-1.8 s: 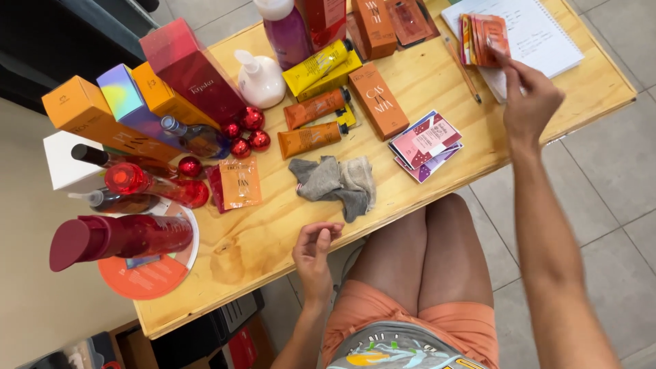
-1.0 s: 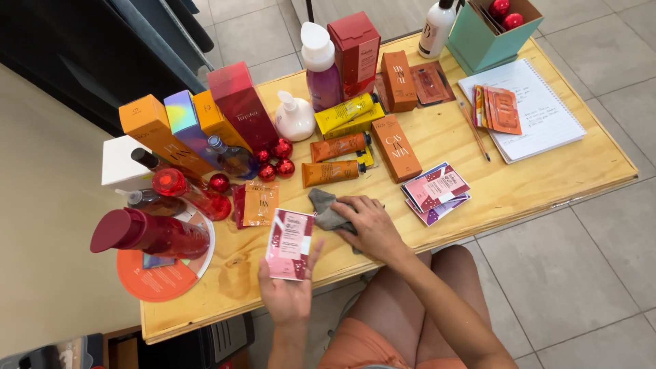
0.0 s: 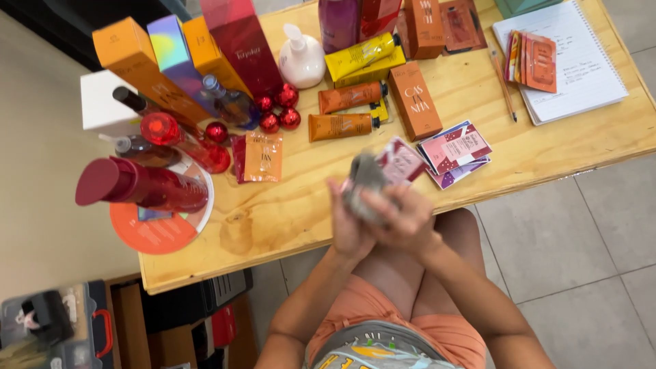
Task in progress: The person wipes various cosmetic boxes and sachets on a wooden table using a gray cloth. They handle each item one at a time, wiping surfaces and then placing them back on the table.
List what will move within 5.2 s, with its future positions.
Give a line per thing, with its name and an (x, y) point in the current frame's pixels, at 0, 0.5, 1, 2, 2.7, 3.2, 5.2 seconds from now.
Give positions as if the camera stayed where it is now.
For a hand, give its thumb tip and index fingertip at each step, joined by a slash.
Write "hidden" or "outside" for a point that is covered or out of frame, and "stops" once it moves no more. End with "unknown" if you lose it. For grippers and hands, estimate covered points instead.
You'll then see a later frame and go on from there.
gray cloth: (366, 188) (371, 183) (371, 178) (371, 178) (380, 170) (369, 157) (388, 154)
pink and maroon patterned sachet: (396, 166) (335, 196) (455, 143) stops
orange sachet: (539, 62) (539, 62) (539, 62) (375, 162) (291, 184) (357, 193) (349, 222)
left hand: (332, 184)/(379, 165) (318, 200)/(324, 181) (321, 203)/(322, 194) (359, 216)/(355, 172) (250, 201)/(279, 167) (330, 194)/(367, 167) (312, 233)/(322, 229)
right hand: (368, 210)/(371, 193) (374, 181)/(367, 159) (482, 127)/(488, 131) (403, 188)/(403, 174) (376, 176)/(379, 157) (374, 177)/(367, 159) (398, 184)/(399, 195)

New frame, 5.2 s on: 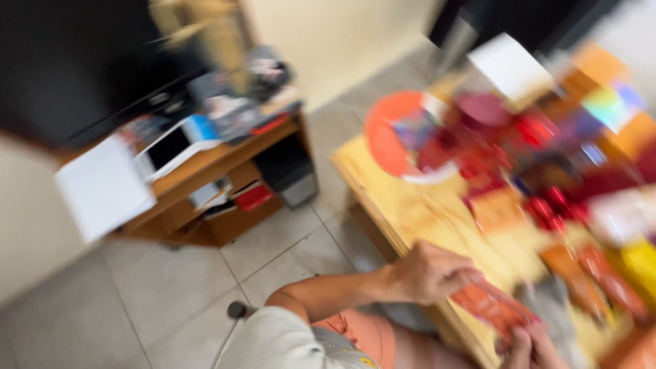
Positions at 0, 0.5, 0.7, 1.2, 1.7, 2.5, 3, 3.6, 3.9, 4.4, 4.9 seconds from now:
gray cloth: (548, 313) (548, 313) (548, 313) (548, 313) (548, 313) (632, 324) (578, 307) (626, 309) outside stops
orange sachet: (494, 305) outside outside outside outside outside outside outside outside hidden hidden
orange sachet: outside outside outside outside (633, 321) (589, 302) (600, 328) (531, 237) (562, 326) outside outside
left hand: (474, 274)/(470, 277) (429, 216)/(416, 245) (465, 223)/(445, 250) (462, 257)/(448, 277) (535, 288)/(558, 267) (528, 255)/(559, 265) (510, 263)/(545, 293) (502, 225)/(514, 216) (512, 289)/(506, 295) (492, 281)/(489, 279) (494, 294)/(493, 295)
right hand: (527, 334)/(514, 339) outside outside outside (530, 313)/(570, 305) (577, 324)/(629, 319) (527, 302)/(549, 298) (555, 291)/(567, 274) (559, 341)/(540, 336) outside outside

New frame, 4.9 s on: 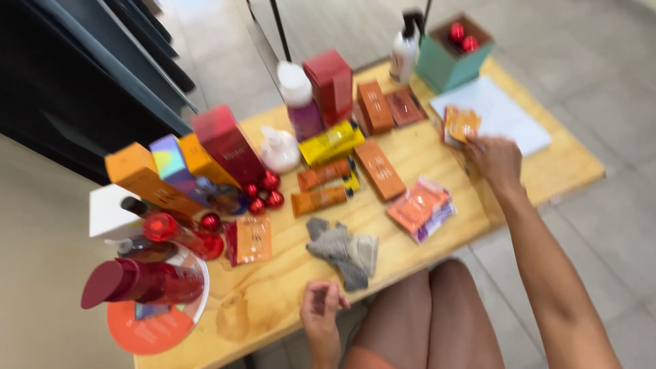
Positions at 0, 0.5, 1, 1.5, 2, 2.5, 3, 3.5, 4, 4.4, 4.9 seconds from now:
gray cloth: (343, 249) (343, 249) (328, 252) (357, 257) (331, 246) (321, 242) (337, 241) (337, 241) (337, 241) (337, 241) (328, 247)
yellow-orange sachet: (462, 124) (331, 250) (271, 278) (340, 279) (352, 225) (251, 255) (363, 265) (424, 200) stops
white sachet with orange and pink swirls: hidden (455, 129) (455, 129) (455, 129) (455, 129) (455, 129) (455, 129) (455, 129) (467, 121) (453, 200) (288, 280)
left hand: (332, 289)/(335, 288) (321, 282)/(314, 237) (239, 299)/(254, 259) (330, 273)/(344, 240) (307, 257)/(333, 232) (241, 271)/(253, 247) (350, 278)/(348, 277) (330, 277)/(331, 275) (316, 276)/(323, 265) (346, 268)/(341, 229) (257, 300)/(274, 245)
right hand: (466, 142)/(469, 136) (341, 286)/(333, 271) (326, 266)/(323, 240) (358, 255)/(354, 230) (342, 266)/(330, 246) (316, 253)/(307, 235) (385, 261)/(387, 258) (438, 195)/(448, 187) (455, 148)/(460, 134) (443, 195)/(436, 194) (320, 260)/(318, 225)

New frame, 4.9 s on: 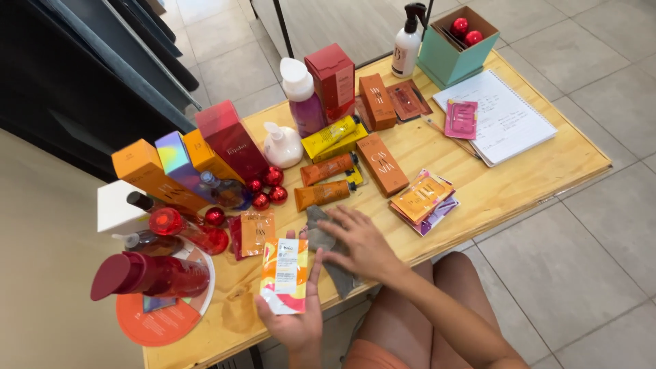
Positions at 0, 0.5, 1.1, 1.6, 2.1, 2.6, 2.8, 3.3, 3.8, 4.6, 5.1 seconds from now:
gray cloth: (328, 244) (322, 289) (335, 237) (331, 242) (333, 239) (333, 239) (333, 239) (333, 239) (333, 239) (360, 232) (336, 280)
white sachet with orange and pink swirls: (285, 275) (321, 242) (325, 273) (289, 265) (341, 254) (415, 201) (424, 185) (420, 196) stops
bright pink sachet: (461, 119) (461, 119) (461, 119) (461, 119) (461, 119) (461, 119) (461, 119) (464, 120) (368, 218) (295, 259) (346, 240)
left hand: (257, 296)/(275, 242) (282, 281)/(303, 226) (296, 268)/(328, 235) (256, 284)/(269, 250) (325, 253)/(326, 259) (293, 255)/(314, 268) (287, 266)/(306, 279) (288, 278)/(309, 288) (338, 281)/(332, 233) (264, 274)/(282, 233) (304, 266)/(344, 236)
right hand: (321, 257)/(319, 222) (337, 299)/(323, 274) (334, 266)/(322, 244) (343, 245)/(319, 226) (340, 257)/(352, 240) (442, 177)/(435, 184) (436, 154)/(446, 170) (471, 147)/(467, 127) (406, 228)/(401, 221) (354, 245)/(360, 220) (342, 280)/(337, 259)

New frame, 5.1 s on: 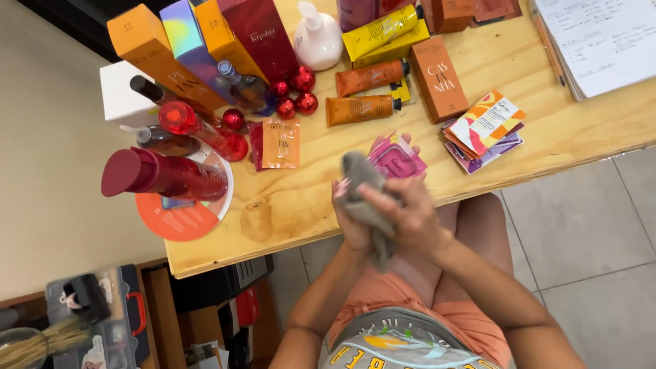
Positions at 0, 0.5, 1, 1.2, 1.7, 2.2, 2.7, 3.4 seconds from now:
gray cloth: (367, 200) (375, 163) (383, 161) (383, 161) (383, 161) (383, 161) (370, 150) (355, 169)
bright pink sachet: (396, 160) (302, 183) (477, 137) (482, 121) (512, 88) (528, 71) (319, 188) (374, 140)
stack of assorted sachets: (484, 134) (484, 134) (484, 134) (484, 134) (514, 100) (548, 61) stops
left hand: (331, 180)/(381, 153) (257, 191)/(290, 155) (356, 194)/(391, 171) (383, 196)/(411, 176) (488, 122)/(489, 110) (431, 156)/(435, 127) (254, 200)/(313, 146) (312, 181)/(334, 155)
right hand: (371, 201)/(371, 178) (368, 168)/(368, 138) (496, 120)/(504, 111) (498, 105)/(512, 92) (520, 84)/(534, 64) (524, 72)/(537, 65) (359, 175)/(360, 142) (362, 195)/(341, 185)

